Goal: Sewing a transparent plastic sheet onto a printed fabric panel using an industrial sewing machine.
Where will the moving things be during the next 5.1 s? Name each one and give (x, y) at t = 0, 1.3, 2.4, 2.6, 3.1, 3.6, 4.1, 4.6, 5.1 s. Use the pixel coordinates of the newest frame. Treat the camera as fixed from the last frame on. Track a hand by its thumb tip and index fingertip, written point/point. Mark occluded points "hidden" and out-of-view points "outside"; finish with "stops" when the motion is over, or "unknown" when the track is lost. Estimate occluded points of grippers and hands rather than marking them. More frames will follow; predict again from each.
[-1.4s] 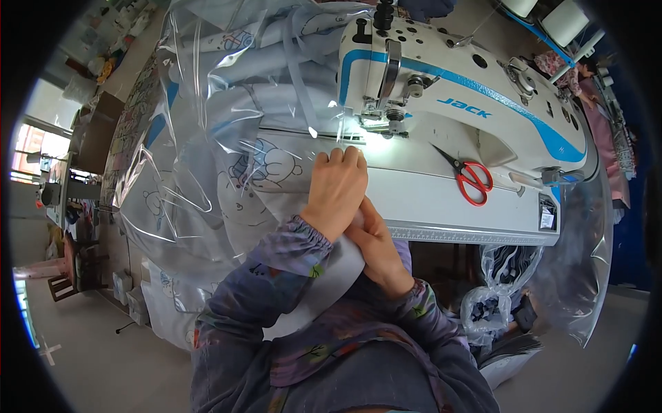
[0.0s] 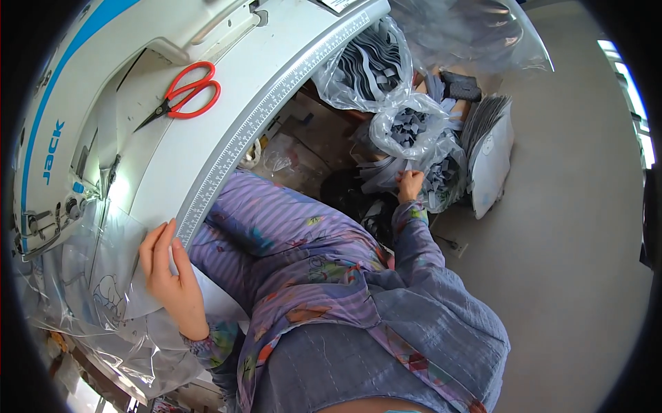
grey printed fabric panel with clear plastic sheet: (109, 294) (109, 319) (118, 301) (118, 304) (121, 300) (119, 299) (120, 296) (114, 293) (112, 317)
grey fabric strip: (385, 176) (159, 186) hidden hidden (110, 233) (99, 249) (104, 247) (96, 242) (86, 266)
left hand: (172, 243)/(170, 223) (133, 245)/(116, 237) (121, 237)/(103, 229) (108, 235)/(98, 226) (135, 233)/(132, 230) (125, 221)/(118, 212) (129, 219)/(122, 211) (121, 211)/(120, 208) (124, 260)/(106, 246)
right hand: (408, 168)/(405, 171) (194, 102)/(196, 111) (119, 194)/(128, 189) (116, 191)/(126, 187) (120, 179)/(129, 172) (127, 191)/(121, 188) (124, 194)/(117, 193) (107, 170)/(103, 157) (223, 247)/(225, 247)

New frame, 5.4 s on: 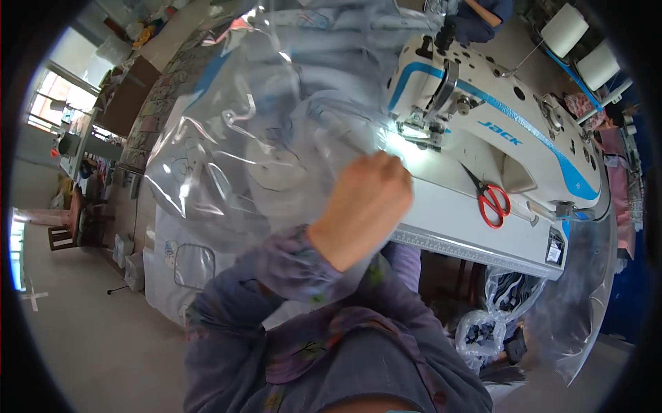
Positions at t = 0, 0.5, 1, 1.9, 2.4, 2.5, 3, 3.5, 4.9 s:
grey printed fabric panel with clear plastic sheet: (274, 155) (264, 141) (277, 152) (281, 152) (283, 154) (283, 153) (282, 151) (272, 138) (270, 128)
left hand: (382, 193)/(388, 175) (319, 173)/(312, 175) (375, 203)/(375, 181) (342, 214)/(356, 194) (367, 214)/(378, 188) (369, 208)/(379, 185) (377, 194)/(382, 179) (378, 87)/(378, 80) (316, 125)/(322, 116)
right hand: (321, 250)/(310, 238) (324, 266)/(314, 268) (268, 261)/(253, 259) (322, 274)/(316, 262) (349, 271)/(353, 235) (346, 275)/(352, 237) (359, 252)/(359, 233) (351, 246)/(358, 255) (345, 267)/(348, 265)

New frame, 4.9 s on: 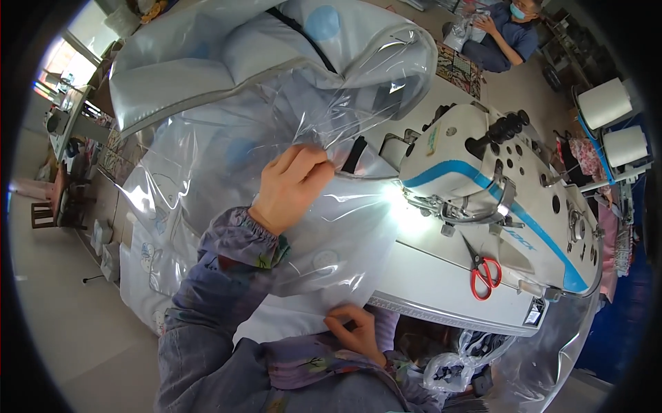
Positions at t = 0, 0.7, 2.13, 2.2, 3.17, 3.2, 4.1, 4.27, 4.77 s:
grey printed fabric panel with clear plastic sheet: (264, 165) (250, 229) (271, 218) (272, 217) (275, 209) (276, 209) (278, 204) (276, 204) (277, 156)
left hand: (318, 175)/(326, 169) (292, 327)/(291, 303) (363, 288)/(374, 254) (367, 282)/(376, 249) (374, 268)/(384, 243) (374, 269)/(384, 244) (369, 249)/(389, 233) (371, 237)/(391, 221) (273, 148)/(265, 123)
right hand: (327, 318)/(330, 316) (317, 321)/(309, 320) (329, 338)/(333, 311) (329, 338)/(335, 309) (330, 334)/(344, 292) (332, 333)/(345, 291) (348, 318)/(369, 272) (351, 310)/(371, 261) (316, 287)/(333, 244)

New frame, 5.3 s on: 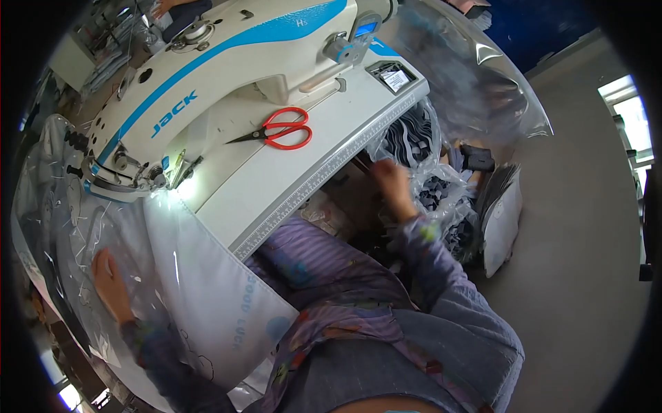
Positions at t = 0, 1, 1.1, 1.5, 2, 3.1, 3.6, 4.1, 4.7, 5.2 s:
grey printed fabric panel with clear plastic sheet: (140, 263) (128, 314) (128, 314) (138, 302) (138, 300) (138, 292) (143, 301) (142, 290) (137, 283) (140, 290)
red-handled scissors: (275, 131) (275, 131) (275, 131) (275, 131) (275, 131) (275, 131) (275, 131) (275, 131) (274, 129) (312, 225)
grey fabric strip: hidden (200, 216) (177, 280) (149, 249) (139, 259) (118, 255) stops
left hand: (115, 255)/(107, 244) (173, 281)/(165, 268) (160, 266)/(154, 258) (225, 262)/(216, 255) (229, 255)/(218, 238) (214, 238)/(196, 220) (259, 304)/(251, 289) (237, 318)/(230, 304) (267, 313)/(260, 301) (258, 271)/(266, 261)
right hand: (370, 177)/(372, 174) (236, 239)/(222, 232) (195, 306)/(176, 298) (192, 205)/(201, 195) (196, 203)/(204, 200) (247, 282)/(226, 255) (264, 274)/(255, 264) (264, 279)/(242, 253) (290, 145)/(279, 133) (327, 241)/(298, 228)

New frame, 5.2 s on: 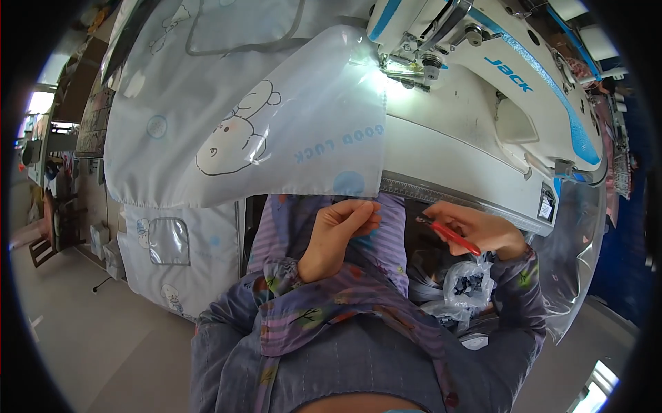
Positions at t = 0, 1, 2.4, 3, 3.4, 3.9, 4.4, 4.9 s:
grey printed fabric panel with clear plastic sheet: (243, 93) (217, 97) (248, 50) (251, 29) (253, 20) (243, 31) (265, 102) (268, 85)
red-handled scissors: (447, 232) (375, 185) (484, 137) stops
left hand: (366, 207)/(377, 207) (293, 249)/(293, 238) (322, 153)/(352, 141) (338, 100)/(361, 92) (327, 83)/(357, 63) (158, 138)/(166, 121) (326, 269)/(325, 261) (358, 110)/(371, 80)
right hand: (444, 253)/(426, 217) (362, 196)/(354, 168) (375, 147)/(374, 124) (389, 112)/(380, 95) (393, 115)/(386, 97) (286, 210)/(273, 184) (328, 248)/(321, 225) (290, 255)/(282, 229)

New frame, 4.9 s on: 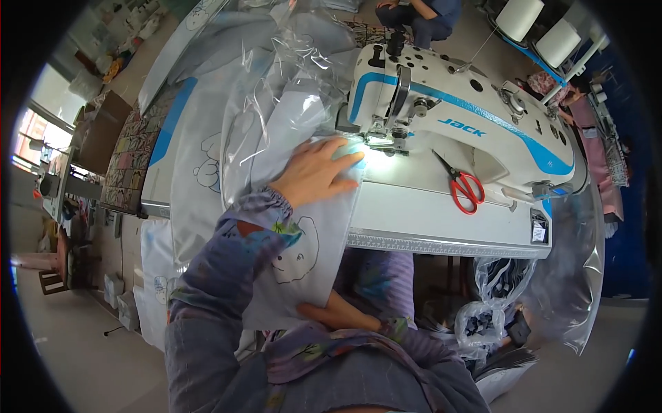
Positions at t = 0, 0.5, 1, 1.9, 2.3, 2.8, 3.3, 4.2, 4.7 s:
grey printed fabric panel with clear plastic sheet: (274, 165) (275, 165) (264, 156) (209, 184) (216, 176) (229, 156) (237, 152) (224, 154) (215, 146)
left hand: (349, 180)/(357, 153) (362, 200)/(362, 174) (346, 176)/(347, 152) (204, 271)/(212, 255) (280, 164)/(277, 134) (291, 198)/(297, 173) (308, 190)/(311, 167) (303, 170)/(269, 136) (290, 123)/(286, 122)
right hand: (301, 309)/(293, 287) (324, 306)/(321, 294) (587, 168)/(587, 173) (428, 201)/(425, 193) (315, 246)/(311, 225) (249, 266)/(248, 263) (269, 202)/(265, 191) (328, 192)/(318, 180) (294, 107)/(286, 104)

